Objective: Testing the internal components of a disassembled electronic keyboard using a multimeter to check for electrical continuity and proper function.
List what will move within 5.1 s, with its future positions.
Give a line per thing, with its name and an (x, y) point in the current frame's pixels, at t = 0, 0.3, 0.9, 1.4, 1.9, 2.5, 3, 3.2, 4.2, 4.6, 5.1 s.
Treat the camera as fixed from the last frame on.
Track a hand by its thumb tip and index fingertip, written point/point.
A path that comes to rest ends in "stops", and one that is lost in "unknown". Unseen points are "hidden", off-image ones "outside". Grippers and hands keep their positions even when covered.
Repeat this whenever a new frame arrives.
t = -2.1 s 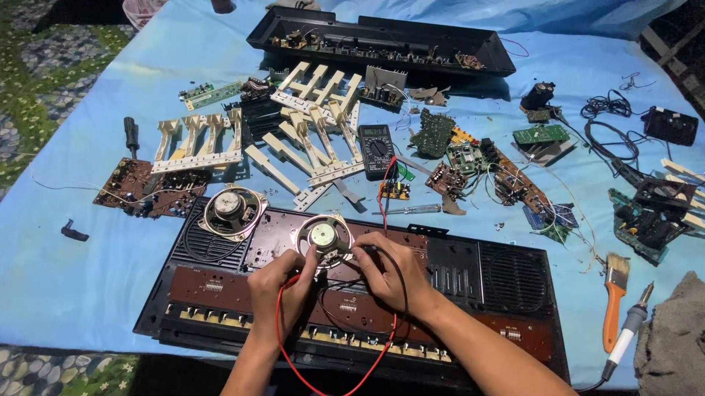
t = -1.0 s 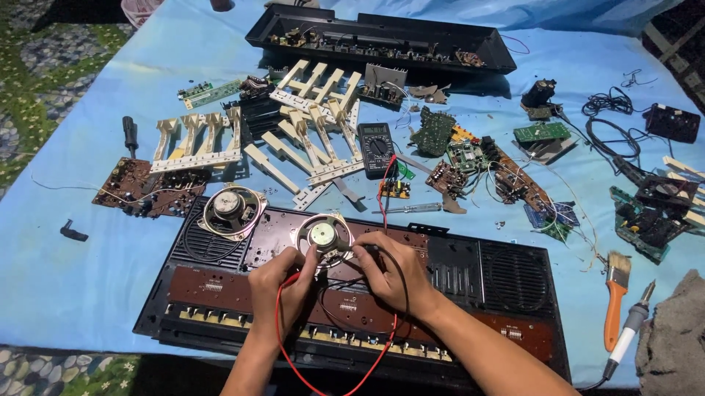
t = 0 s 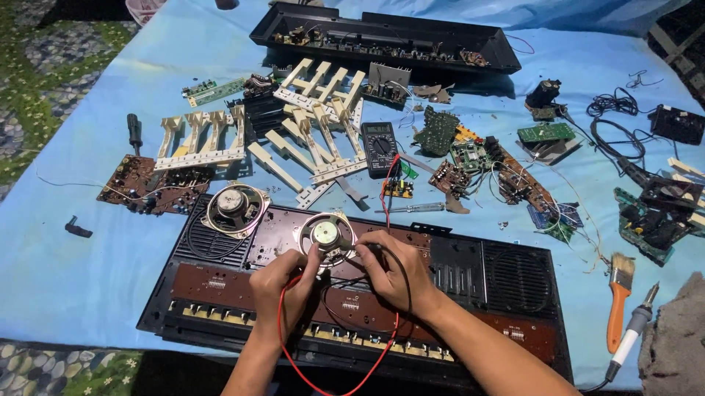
left hand: (313, 248)/(308, 268) (316, 249)/(309, 269) (315, 251)/(310, 270) (313, 250)/(309, 269) (315, 251)/(311, 270) (318, 253)/(312, 270) (328, 253)/(318, 274) (329, 254)/(319, 275) (325, 256)/(315, 275) stops

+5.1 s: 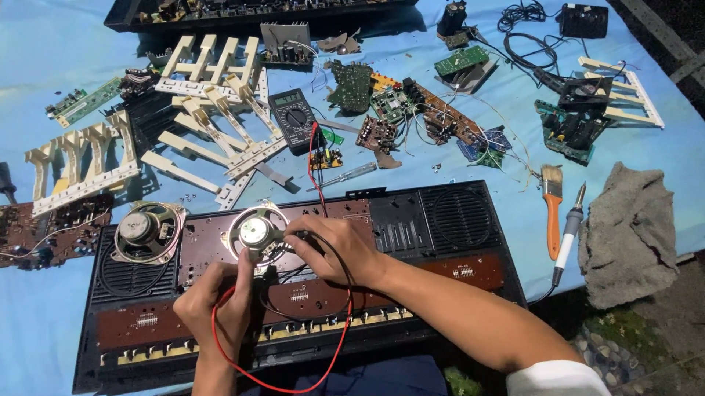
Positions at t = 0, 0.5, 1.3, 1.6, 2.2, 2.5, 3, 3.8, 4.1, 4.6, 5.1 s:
red multimeter probe with lead: (229, 293) (225, 296) (342, 217) (344, 210) stops
black multimeter probe with lead: (291, 234) (295, 231) (409, 187) (410, 191) (402, 195) (399, 196) stops
left hand: (246, 253)/(241, 275) (240, 253)/(238, 276) (366, 192)/(351, 212) (362, 191)/(353, 209) (355, 189)/(348, 208) stops
right hand: (291, 242)/(289, 233) (293, 233)/(291, 227) (406, 184)/(403, 186) (407, 187)/(405, 192) (400, 193)/(397, 197) (397, 194)/(394, 198) stops

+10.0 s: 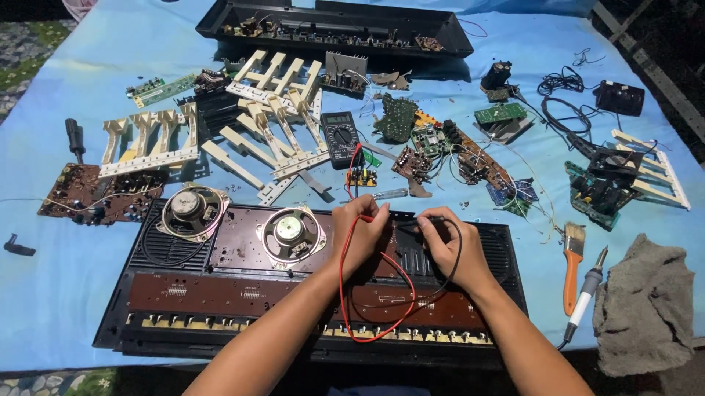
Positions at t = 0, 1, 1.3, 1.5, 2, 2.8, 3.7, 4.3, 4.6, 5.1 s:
red multimeter probe with lead: (367, 218) (370, 218) (373, 220) (375, 202) (375, 207) (370, 224) (370, 232) stops
black multimeter probe with lead: (425, 221) (432, 219) (435, 216) (441, 205) (436, 205) (433, 224) (429, 228) stops
left hand: (385, 205)/(376, 224) (391, 208)/(380, 222) (392, 209)/(382, 224) (396, 193)/(387, 206) (397, 197)/(386, 213) (390, 212)/(381, 228) (391, 219)/(378, 237) stops
right hand: (423, 219)/(417, 222) (428, 220)/(425, 218) (430, 220)/(427, 216) (435, 205)/(432, 203) (433, 203)/(427, 202) (429, 227)/(427, 224) (425, 227)/(422, 226) stops

